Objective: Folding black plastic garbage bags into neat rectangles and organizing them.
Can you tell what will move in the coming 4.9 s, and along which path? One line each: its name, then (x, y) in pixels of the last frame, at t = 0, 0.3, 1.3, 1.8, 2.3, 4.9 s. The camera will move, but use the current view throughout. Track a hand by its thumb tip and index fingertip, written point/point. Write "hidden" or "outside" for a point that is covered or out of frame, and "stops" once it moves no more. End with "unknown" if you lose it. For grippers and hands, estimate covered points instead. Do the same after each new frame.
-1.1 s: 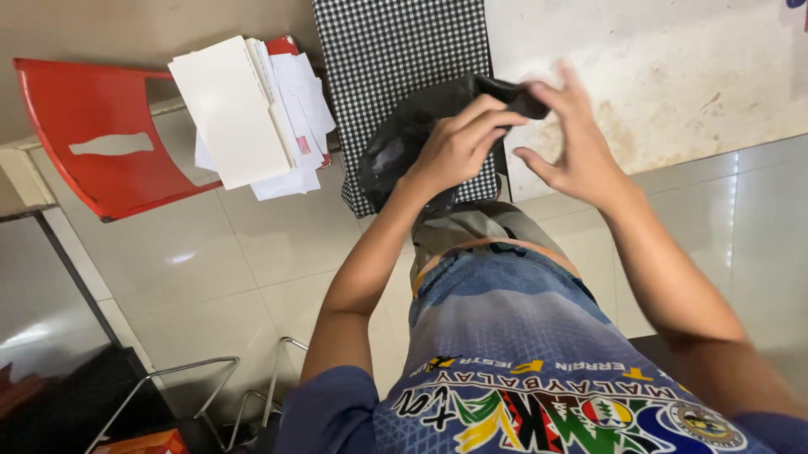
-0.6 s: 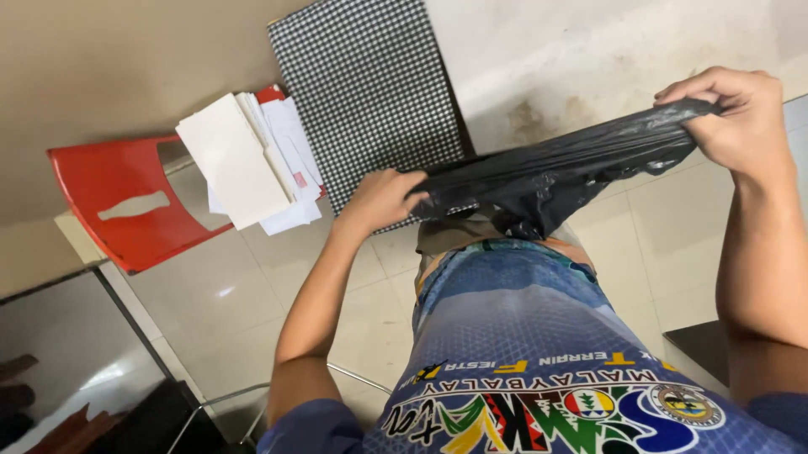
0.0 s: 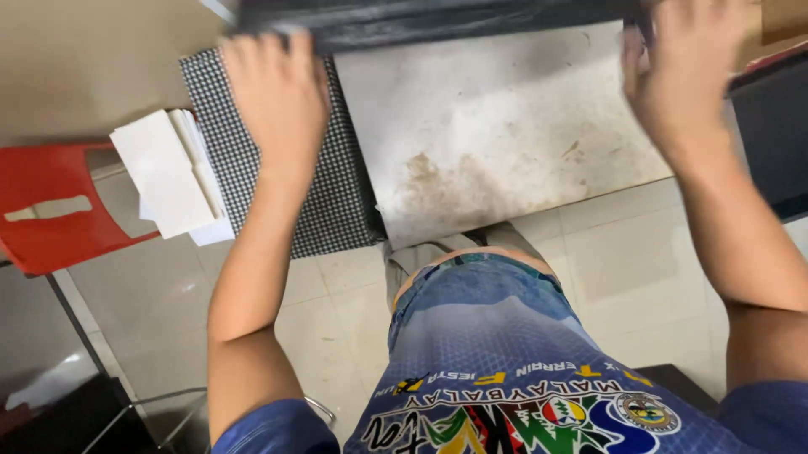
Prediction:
black plastic garbage bag: (448, 19) (452, 77) (461, 162) (462, 76) (446, 85) (446, 97)
left hand: (306, 61)/(292, 44) (378, 169)/(374, 157) (407, 79)/(399, 85) (391, 129)/(371, 142) (397, 179)/(396, 168) (456, 207)/(456, 180)
right hand: (639, 59)/(651, 28) (542, 148)/(547, 123) (481, 76)/(490, 77) (596, 96)/(590, 98) (496, 164)/(493, 146) (459, 56)/(462, 53)

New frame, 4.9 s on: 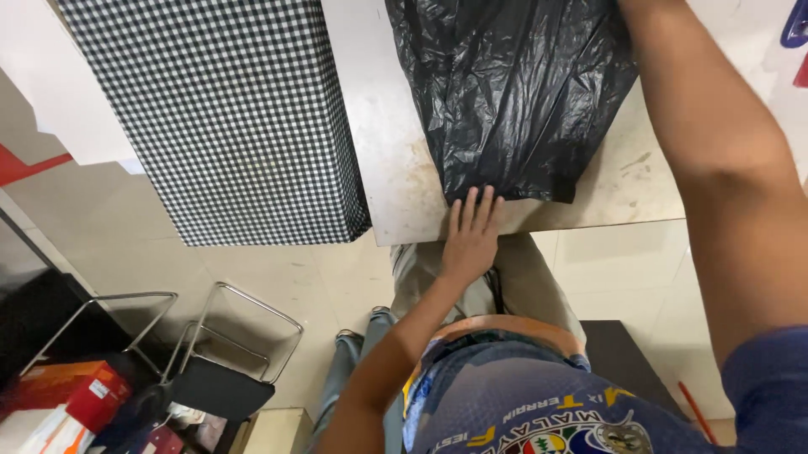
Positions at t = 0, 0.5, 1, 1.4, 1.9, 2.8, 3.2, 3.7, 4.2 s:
black plastic garbage bag: (511, 76) (538, 59) (536, 66) (519, 72) (515, 71) (583, 75) (549, 96) (538, 70) (534, 56)
left hand: (491, 228)/(499, 199) (477, 229)/(476, 202) (480, 230)/(481, 200) (488, 225)/(495, 193) (479, 219)/(486, 194) (403, 153)/(398, 142) (421, 161)/(410, 150) (397, 73)/(381, 52) (409, 32)/(399, 24)
right hand: (544, 11)/(547, 2) (462, 170)/(431, 159) (482, 12)/outside (511, 185)/(518, 141) unknown

